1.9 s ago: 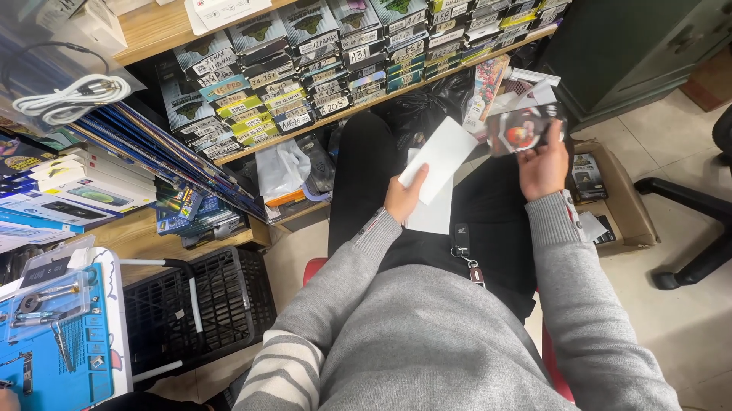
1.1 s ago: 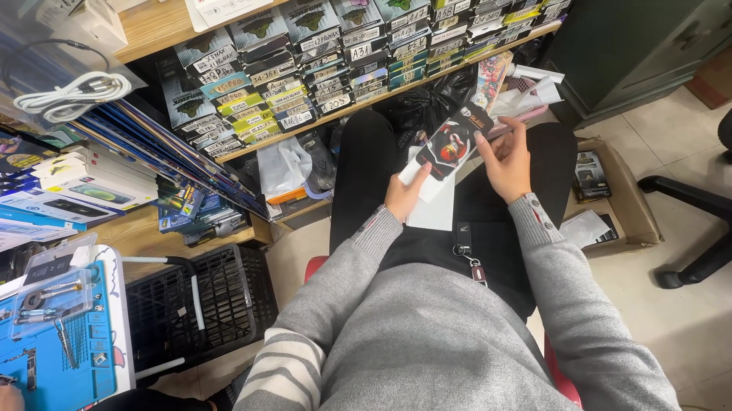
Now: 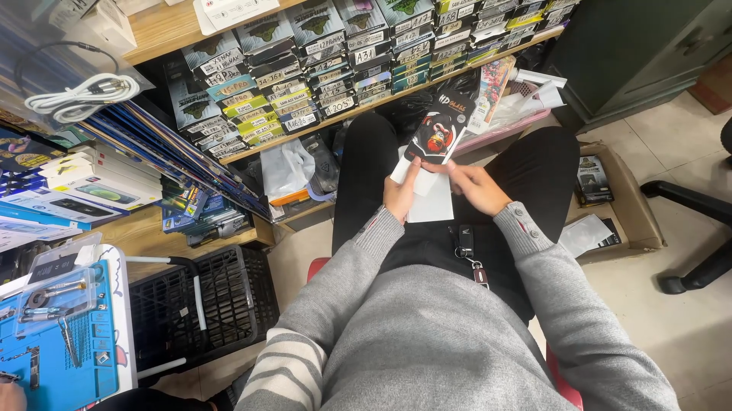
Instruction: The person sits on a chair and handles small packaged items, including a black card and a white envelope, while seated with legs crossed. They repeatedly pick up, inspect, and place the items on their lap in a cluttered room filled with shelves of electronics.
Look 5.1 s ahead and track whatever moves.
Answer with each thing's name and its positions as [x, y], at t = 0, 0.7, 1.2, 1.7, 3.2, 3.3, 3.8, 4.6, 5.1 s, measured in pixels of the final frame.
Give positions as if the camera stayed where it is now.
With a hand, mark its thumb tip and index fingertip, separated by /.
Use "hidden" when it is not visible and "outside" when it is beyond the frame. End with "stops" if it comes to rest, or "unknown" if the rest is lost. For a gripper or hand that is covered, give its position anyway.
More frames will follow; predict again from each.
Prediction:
black HD glass screen protector card: [440, 132] [465, 144] [452, 137] [458, 139] [453, 135] [456, 137] [459, 142] [445, 136] [457, 139]
white paper envelope: [421, 178] [436, 183] [421, 179] [426, 180] [425, 177] [427, 181] [430, 184] [418, 177] [428, 182]
left hand: [427, 159]/[424, 164] [443, 168]/[439, 181] [432, 162]/[427, 171] [435, 165]/[432, 168] [431, 161]/[428, 169] [433, 163]/[429, 170] [438, 164]/[430, 176] [425, 161]/[422, 166] [434, 161]/[431, 169]
right hand: [445, 160]/[450, 195] [502, 133]/[504, 111] [441, 166]/[434, 136] [457, 149]/[437, 162] [458, 156]/[439, 149] [469, 147]/[449, 138] [487, 136]/[502, 107] [430, 174]/[417, 153] [472, 142]/[454, 132]

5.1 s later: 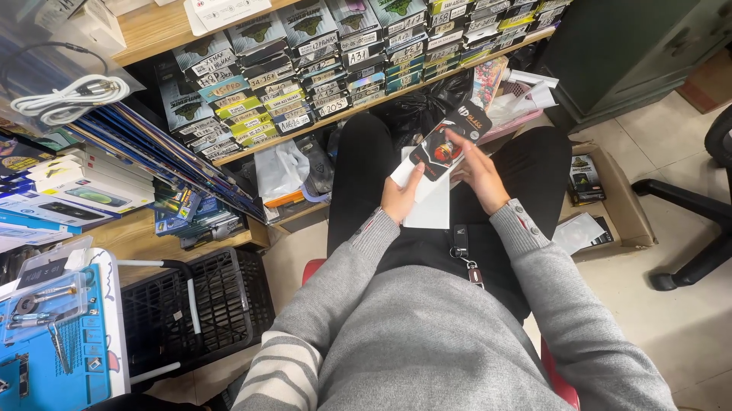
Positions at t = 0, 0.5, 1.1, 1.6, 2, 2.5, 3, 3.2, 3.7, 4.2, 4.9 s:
right hand: [465, 142]/[448, 132] [482, 133]/[488, 108] [435, 166]/[427, 138] [433, 167]/[416, 158] [460, 146]/[434, 154] [505, 122]/[486, 106] [462, 150]/[462, 124] [441, 167]/[435, 138] [455, 153]/[445, 134] [483, 135]/[490, 109] [420, 180]/[411, 151]

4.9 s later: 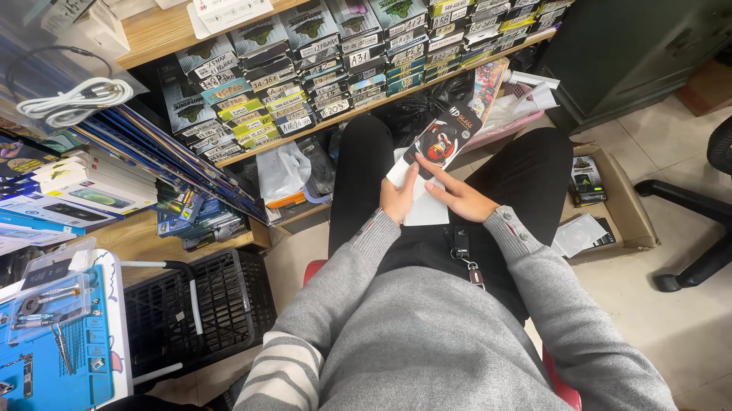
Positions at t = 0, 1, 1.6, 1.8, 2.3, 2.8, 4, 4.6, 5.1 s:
black HD glass screen protector card: [443, 139] [455, 150] [453, 144] [453, 144] [459, 149] [455, 151] [449, 142] stops
white paper envelope: [415, 179] [431, 187] [425, 184] [425, 184] [431, 187] [431, 188] [423, 182] [420, 181] [416, 180]
left hand: [420, 162]/[417, 164] [435, 168]/[431, 179] [431, 165]/[426, 178] [428, 168]/[426, 176] [434, 168]/[431, 177] [435, 168]/[432, 178] [427, 165]/[423, 174] [424, 164]/[422, 174] [420, 165]/[418, 166]
right hand: [421, 180]/[412, 151] [485, 133]/[486, 109] [433, 176]/[423, 149] [433, 175]/[421, 156] [472, 140]/[457, 128] [481, 136]/[491, 107] [476, 142]/[460, 129] [465, 146]/[462, 117] [426, 180]/[414, 159]

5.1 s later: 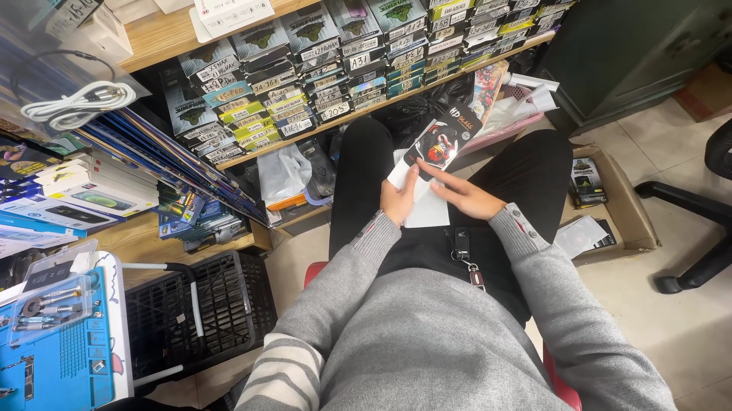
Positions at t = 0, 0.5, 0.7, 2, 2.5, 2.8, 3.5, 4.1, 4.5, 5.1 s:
black HD glass screen protector card: [444, 140] [450, 151] [452, 153] [454, 148] [451, 150] [447, 144] stops
white paper envelope: [416, 182] [428, 188] [429, 189] [427, 187] [425, 186] [419, 185] stops
right hand: [426, 182]/[413, 160] [485, 134]/[484, 112] [478, 140]/[486, 113] [461, 146]/[449, 128] [472, 144]/[476, 118] [432, 174]/[422, 148] [479, 138]/[486, 111] [434, 171]/[416, 160] [467, 148]/[461, 125] [438, 176]/[427, 149]

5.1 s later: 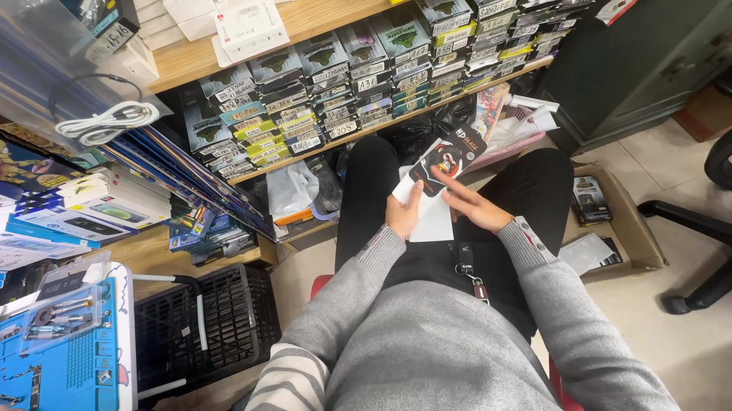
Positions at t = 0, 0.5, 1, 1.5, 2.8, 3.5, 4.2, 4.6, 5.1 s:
black HD glass screen protector card: [448, 160] [449, 160] [453, 163] [458, 160] [456, 162] [460, 158] [450, 182] [491, 149] [481, 151]
white paper envelope: [424, 198] [425, 198] [429, 200] [430, 199] [427, 200] [437, 186] [435, 222] [438, 215] [440, 217]
stack of white envelopes: [430, 218] [430, 219] [432, 221] [432, 222] [431, 222] [433, 218] [420, 194] [423, 189] [422, 187]
right hand: [442, 191]/[431, 165] [472, 166]/[459, 151] [474, 161]/[476, 134] [445, 182]/[426, 173] [450, 179]/[433, 171] [464, 167]/[463, 164] [456, 177]/[453, 174] [498, 152]/[499, 151] [487, 157]/[487, 155]

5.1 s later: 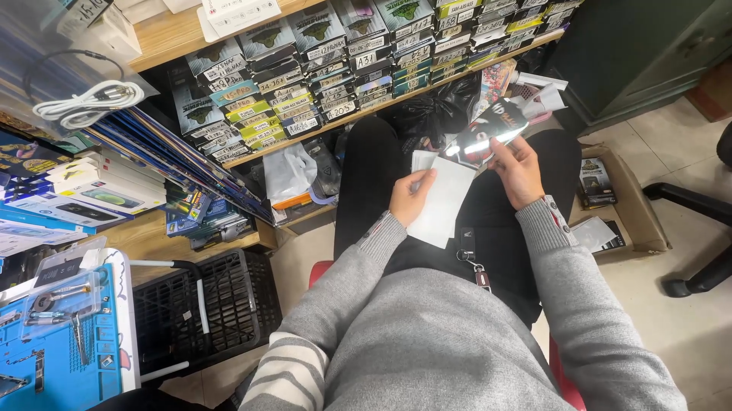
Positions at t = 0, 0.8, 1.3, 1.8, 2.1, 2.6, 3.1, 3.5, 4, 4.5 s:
black HD glass screen protector card: [486, 132] [461, 152] [452, 154] [465, 139] hidden hidden hidden hidden hidden hidden
white paper envelope: [441, 202] [439, 204] [438, 200] [448, 183] [445, 181] [449, 173] [532, 120] [631, 223] [562, 258] [573, 247]
stack of white envelopes: [423, 171] [422, 170] [419, 173] [429, 209] [428, 210] [431, 211] [437, 190] [442, 194] stops
left hand: [438, 169]/[439, 170] [439, 171]/[439, 173] [433, 167]/[434, 169] [447, 178]/[444, 177] [444, 175]/[440, 175] [444, 173]/[442, 173] [433, 167]/[444, 171] [442, 173]/[449, 174] stops
right hand: [492, 140]/[492, 137] [476, 154]/[484, 124] [454, 183]/[464, 139] [467, 164]/[476, 134] [464, 167]/[466, 145] [459, 165]/[466, 145] [536, 132]/[538, 115] [606, 227]/[633, 216] [555, 261]/[563, 262] [579, 268]/[593, 259]

